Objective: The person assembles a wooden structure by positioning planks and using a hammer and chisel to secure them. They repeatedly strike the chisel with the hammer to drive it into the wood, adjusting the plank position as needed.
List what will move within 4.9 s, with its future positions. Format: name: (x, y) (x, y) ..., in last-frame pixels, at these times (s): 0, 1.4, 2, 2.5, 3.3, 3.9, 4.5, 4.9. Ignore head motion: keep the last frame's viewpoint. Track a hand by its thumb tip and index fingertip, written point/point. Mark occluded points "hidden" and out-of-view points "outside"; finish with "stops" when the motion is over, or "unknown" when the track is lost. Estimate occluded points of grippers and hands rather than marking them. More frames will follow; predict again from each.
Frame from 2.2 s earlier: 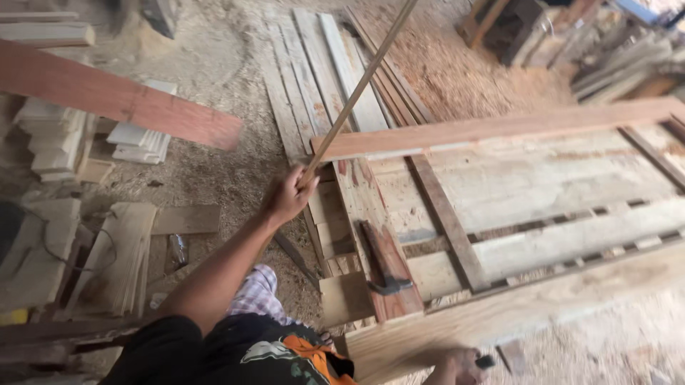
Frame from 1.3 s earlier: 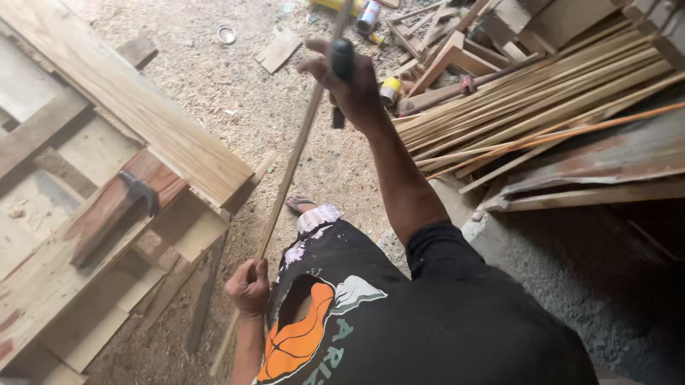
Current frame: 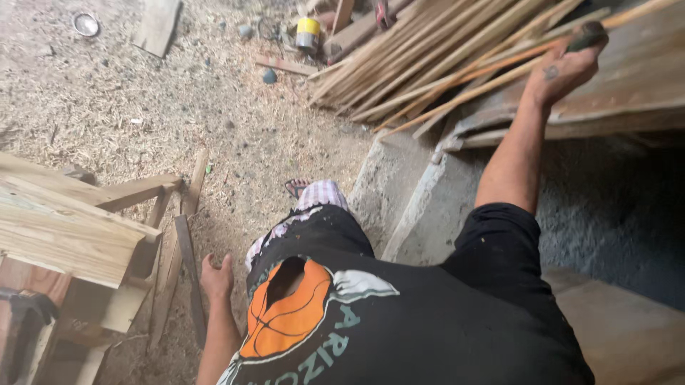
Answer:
claw hammer with wooden handle: (19, 337) (19, 337) (19, 337) (25, 319) outside (15, 321) outside outside
chisel with green handle: (583, 41) (224, 175) (65, 167) (69, 173) (67, 172) outside outside outside
left hand: (231, 249)/(209, 247) (236, 300)/(243, 299) (99, 310)/(112, 311) (45, 308)/(26, 311) (23, 295)/(15, 298) (47, 299)/(77, 298) outside/(26, 318) outside/(7, 325)
right hand: (578, 27)/(588, 26) (225, 191)/(234, 176) (72, 198)/(74, 160) (67, 199)/(87, 180) (63, 194)/(84, 179) outside outside outside

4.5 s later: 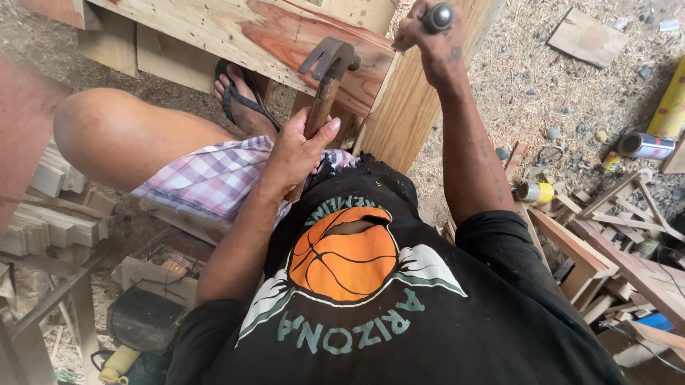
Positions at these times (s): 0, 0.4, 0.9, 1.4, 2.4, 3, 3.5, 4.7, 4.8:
claw hammer with wooden handle: (320, 107) (314, 101) (320, 91) (362, 59) (304, 29) (317, 15) (309, 30) (311, 12) (310, 12)
chisel with green handle: (424, 26) (417, 24) (405, 39) (421, 23) outside (395, 39) (403, 32) (427, 27) (425, 24)
left hand: (336, 123)/(331, 126) (333, 122)/(327, 121) (335, 111)/(318, 98) (360, 78)/(355, 50) (315, 60)/(312, 47) (324, 54)/(320, 37) (328, 56)/(321, 45) (320, 46)/(316, 31) (319, 46)/(315, 30)
right hand: (407, 22)/(413, 26) (399, 21)/(404, 29) (391, 28)/(401, 38) (378, 14)/(381, 8) outside (360, 43)/(375, 20) (364, 38)/(382, 21) (405, 32)/(400, 22) (402, 28)/(402, 21)

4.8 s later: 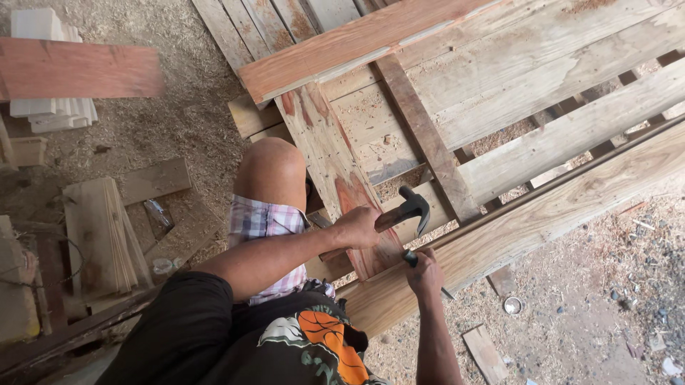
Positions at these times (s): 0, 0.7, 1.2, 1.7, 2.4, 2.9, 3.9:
claw hammer with wooden handle: (387, 219) (393, 220) (384, 227) (378, 232) (391, 232) (438, 236) (421, 245)
chisel with green handle: (424, 272) (426, 274) (477, 272) (455, 261) (439, 261) (445, 251) (441, 261)
left hand: (375, 235)/(377, 226) (381, 236)/(380, 227) (373, 246)/(369, 235) (370, 249)/(367, 238) (378, 249)/(380, 240) (430, 250)/(430, 237) (408, 253)/(409, 238)
right hand: (410, 263)/(412, 259) (416, 254)/(421, 259) (478, 261)/(483, 265) (454, 248)/(449, 254) (433, 251)/(433, 257) (434, 240)/(432, 239) (432, 233)/(434, 235)

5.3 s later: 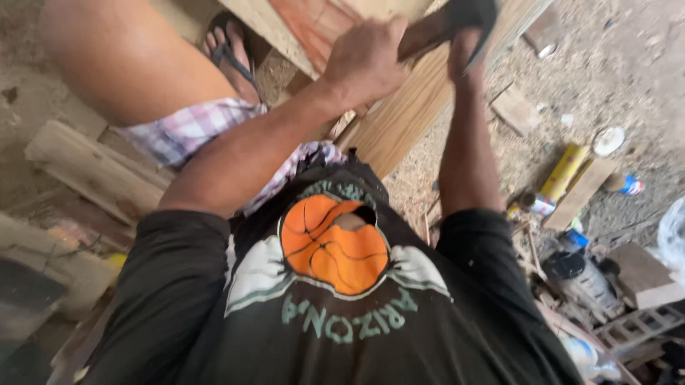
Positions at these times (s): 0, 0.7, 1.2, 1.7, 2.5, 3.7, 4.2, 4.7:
claw hammer with wooden handle: (420, 40) (414, 64) (425, 29) (455, 60) (379, 21) outside (284, 8) (335, 56)
chisel with green handle: hidden hidden (451, 46) (468, 38) (494, 26) (382, 52) (379, 57) (392, 53)
left hand: (397, 61)/(397, 34) (402, 63)/(411, 46) (404, 51)/(406, 28) (417, 81)/(414, 64) (371, 52)/(363, 47) (297, 17)/(290, 1) (317, 41)/(310, 37) (333, 74)/(325, 60)
right hand: (462, 17)/(453, 2) (429, 38)/(432, 30) (433, 38)/(428, 42) (417, 59)/(414, 62) outside/(491, 2) (364, 32)/(372, 41) (357, 44)/(369, 48) (367, 33)/(377, 30)

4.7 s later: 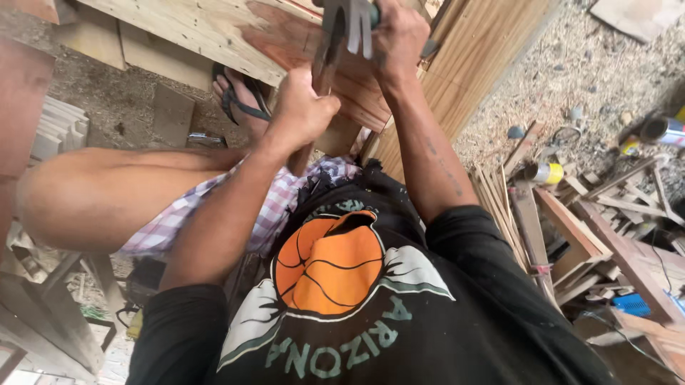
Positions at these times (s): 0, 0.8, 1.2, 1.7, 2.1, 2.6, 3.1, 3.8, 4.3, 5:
claw hammer with wooden handle: (324, 70) (232, 51) (232, 51) (296, 60) (354, 83) (372, 86) (390, 118) (400, 19) (337, 3) (341, 55)
chisel with green handle: (398, 30) (373, 42) (375, 41) (500, 46) (468, 46) (445, 52) (440, 42) (435, 29) outside (449, 29)
left hand: (326, 89)/(314, 78) (267, 58)/(255, 52) (274, 62)/(261, 58) (320, 88)/(307, 82) (369, 95)/(360, 81) (380, 112)/(378, 91) (370, 131)/(360, 114) (367, 77)/(360, 47) (342, 53)/(333, 31) (355, 64)/(347, 42)
right hand: (363, 15)/(374, 8) (350, 39)/(356, 36) (346, 39)/(358, 31) (496, 23)/(490, 29) (460, 29)/(461, 34) (427, 40)/(427, 48) (415, 28)/(420, 35) (420, 12)/(422, 22) outside outside/(456, 20)

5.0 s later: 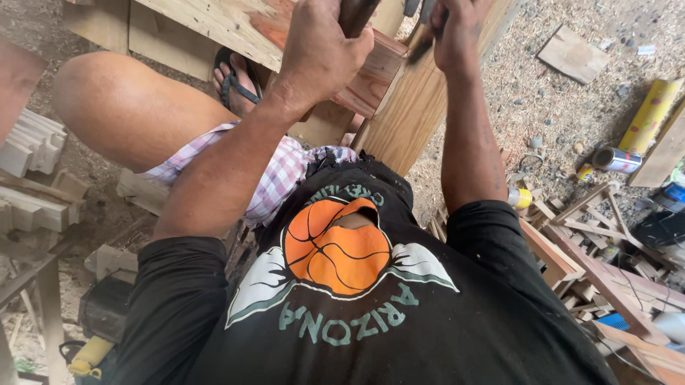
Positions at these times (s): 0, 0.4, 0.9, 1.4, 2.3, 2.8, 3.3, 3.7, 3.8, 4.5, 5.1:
claw hammer with wooden handle: (355, 19) (354, 3) outside outside outside outside outside outside outside outside outside
chisel with green handle: (437, 28) (450, 61) (437, 48) (436, 22) (423, 36) (428, 58) (432, 79) (438, 60) (439, 57) (442, 39) outside
left hand: (367, 27)/(361, 9) (372, 21)/outside outside outside outside (378, 1)/outside outside outside outside outside outside
right hand: outside/(442, 20) (416, 51)/(430, 42) (403, 37)/(413, 25) (419, 22)/(426, 20) (399, 44)/(417, 24) (414, 93)/(428, 83) (400, 67)/(414, 45) (417, 57)/(408, 24) (420, 55)/(407, 24) (405, 43)/(411, 25) outside

